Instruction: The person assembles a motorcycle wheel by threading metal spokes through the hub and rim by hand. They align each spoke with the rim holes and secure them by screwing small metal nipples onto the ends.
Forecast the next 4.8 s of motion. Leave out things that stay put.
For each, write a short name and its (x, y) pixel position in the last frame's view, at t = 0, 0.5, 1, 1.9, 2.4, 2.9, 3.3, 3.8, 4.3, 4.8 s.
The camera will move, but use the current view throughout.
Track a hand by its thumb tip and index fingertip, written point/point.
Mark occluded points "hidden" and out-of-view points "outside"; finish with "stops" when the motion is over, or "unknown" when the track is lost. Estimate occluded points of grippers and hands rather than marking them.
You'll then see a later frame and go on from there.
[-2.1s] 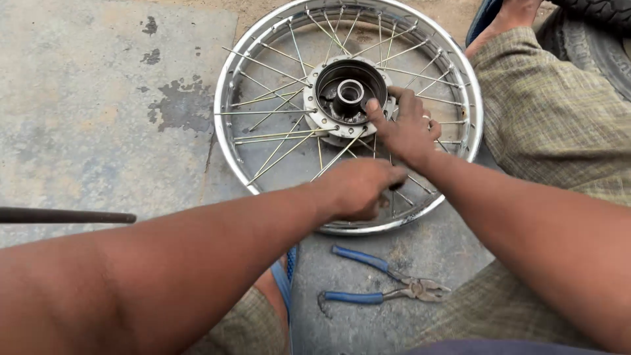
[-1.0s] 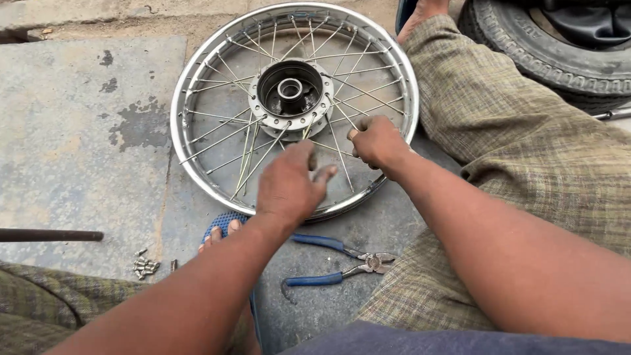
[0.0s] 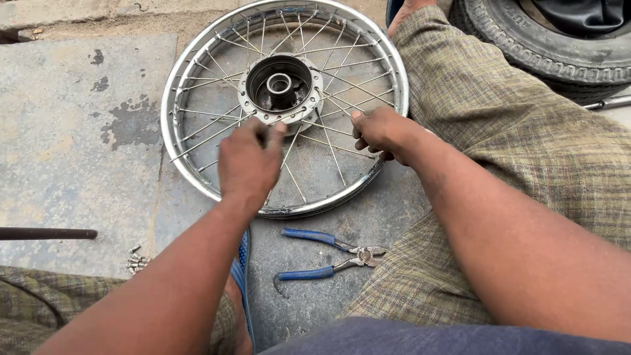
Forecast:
spoked motorcycle wheel: (284, 103) (286, 95) (281, 95) (268, 90) (284, 92) (281, 91) (274, 96) stops
left hand: (284, 126)/(271, 142) (145, 239)/(126, 234) (148, 227)/(125, 231) (365, 103)/(310, 127) (348, 112)/(327, 129) (352, 120)/(360, 127) (368, 120)/(373, 127) (366, 125)/(370, 132) stops
right hand: (351, 116)/(358, 139) (342, 129)/(356, 150) (345, 133)/(357, 144) (420, 98)/(403, 94) (422, 125)/(413, 130) (402, 136)/(391, 143) (395, 137)/(393, 138) stops

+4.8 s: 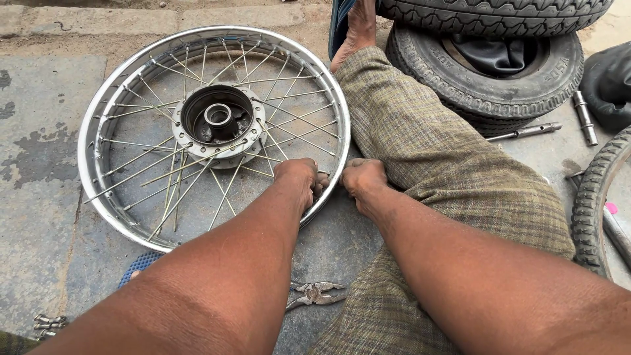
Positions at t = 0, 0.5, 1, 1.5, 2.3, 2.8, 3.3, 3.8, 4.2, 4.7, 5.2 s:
left hand: (312, 164)/(318, 173) (312, 164)/(319, 173) (314, 163)/(319, 172) (315, 169)/(311, 173) (295, 174)/(254, 162) (307, 160)/(304, 163) (299, 174)/(307, 172) (316, 186)/(310, 183) (320, 176)/(317, 171) (310, 179)/(306, 178) (308, 164)/(300, 162)
right hand: (343, 176)/(340, 175) (343, 175)/(338, 172) (346, 175)/(339, 175) (340, 171)/(336, 172) (346, 166)/(337, 171) (344, 169)/(340, 175) (375, 174)/(374, 179) (335, 171)/(339, 178) (326, 172)/(334, 180) (322, 177)/(331, 185) (328, 177)/(334, 183)

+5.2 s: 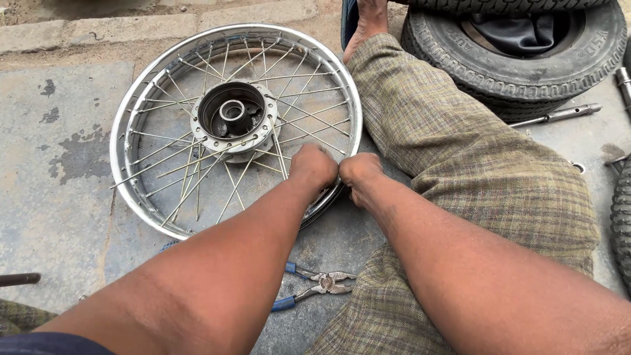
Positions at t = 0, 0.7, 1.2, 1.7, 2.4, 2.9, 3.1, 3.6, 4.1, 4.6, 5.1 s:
left hand: (331, 160)/(323, 158) (347, 165)/(334, 162) (347, 165)/(337, 161) (293, 177)/(270, 160) (320, 181)/(306, 185) (324, 186)/(312, 199) (326, 185)/(311, 200) (324, 187)/(306, 202) (325, 189)/(312, 202) (324, 204)/(320, 200) (328, 211)/(327, 206)
right hand: (351, 172)/(358, 178) (349, 170)/(353, 177) (346, 165)/(354, 173) (362, 181)/(353, 169) (344, 218)/(339, 220) (331, 215)/(324, 215) (328, 213)/(324, 211) (330, 218)/(325, 217) (335, 215)/(327, 212) (335, 181)/(348, 189) (261, 124)/(296, 104)

